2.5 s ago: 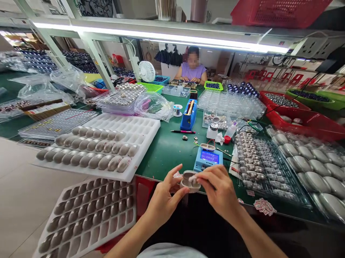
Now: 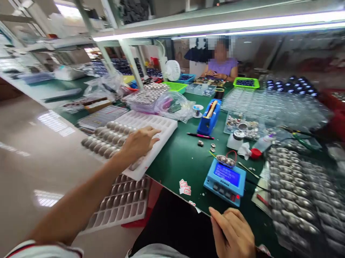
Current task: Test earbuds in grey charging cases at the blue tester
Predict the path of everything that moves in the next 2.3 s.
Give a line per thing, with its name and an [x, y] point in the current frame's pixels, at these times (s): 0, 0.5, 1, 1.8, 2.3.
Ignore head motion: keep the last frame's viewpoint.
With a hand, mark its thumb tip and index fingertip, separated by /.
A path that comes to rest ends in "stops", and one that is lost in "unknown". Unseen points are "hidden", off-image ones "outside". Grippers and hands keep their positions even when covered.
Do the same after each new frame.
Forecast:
left hand: [159, 140]/[162, 134] [223, 150]/[231, 147] [220, 153]/[226, 151] [216, 149]/[221, 141] [217, 148]/[222, 142]
right hand: [214, 216]/[210, 210] [214, 216]/[209, 210] [226, 193]/[221, 186] [278, 168]/[275, 169] [310, 240]/[303, 238]

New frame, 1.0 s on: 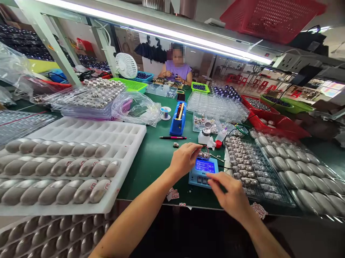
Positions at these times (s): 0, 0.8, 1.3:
left hand: [198, 150]/[202, 147] [195, 147]/[198, 140] [196, 146]/[199, 140]
right hand: [211, 182]/[206, 178] [238, 150]/[236, 152] [257, 188]/[253, 189]

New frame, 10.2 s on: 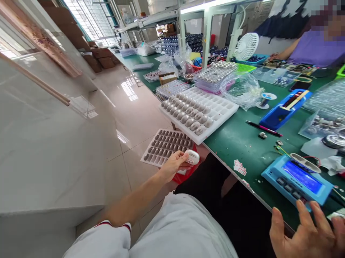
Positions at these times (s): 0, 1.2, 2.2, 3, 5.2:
grey charging case: [192, 157] [264, 163] [258, 153] [251, 158] [212, 114]
pair of grey earbuds: hidden [279, 163] [305, 162] stops
left hand: [191, 154]/[188, 158] [264, 166]/[260, 158] [254, 151]/[255, 146] [249, 153]/[253, 143] [157, 151]/[157, 153]

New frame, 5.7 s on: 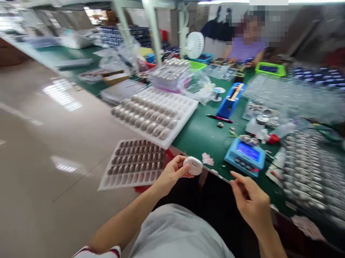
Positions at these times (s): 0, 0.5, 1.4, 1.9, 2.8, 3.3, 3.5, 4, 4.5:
grey charging case: [193, 166] [215, 143] [215, 150] [216, 148] [218, 144] [217, 141] [214, 140] [222, 154] [218, 154]
pair of grey earbuds: [249, 140] [249, 140] outside hidden hidden hidden hidden hidden hidden
pair of grey earbuds: hidden hidden hidden hidden hidden [216, 141] [214, 140] [222, 155] [284, 146]
left hand: [191, 164]/[190, 162] [216, 139]/[216, 140] [217, 145]/[215, 144] unknown
right hand: [235, 182]/[232, 174] [265, 147]/[260, 141] outside [337, 154]/[338, 156] [221, 149]/[221, 143] [245, 131]/[242, 129] [253, 158]/[249, 158] [240, 165]/[234, 156] [297, 149]/[288, 147]

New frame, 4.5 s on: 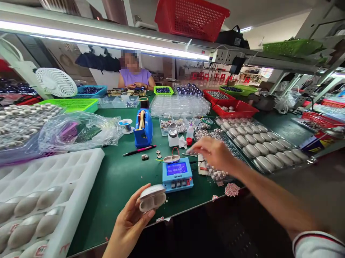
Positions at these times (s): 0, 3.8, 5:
grey charging case: [152, 199] [64, 194] [64, 194]
grey charging case: hidden outside [152, 210]
left hand: [155, 207]/[149, 189] outside [147, 212]/[143, 194]
right hand: [196, 149]/[193, 151] outside [155, 197]/[151, 201]

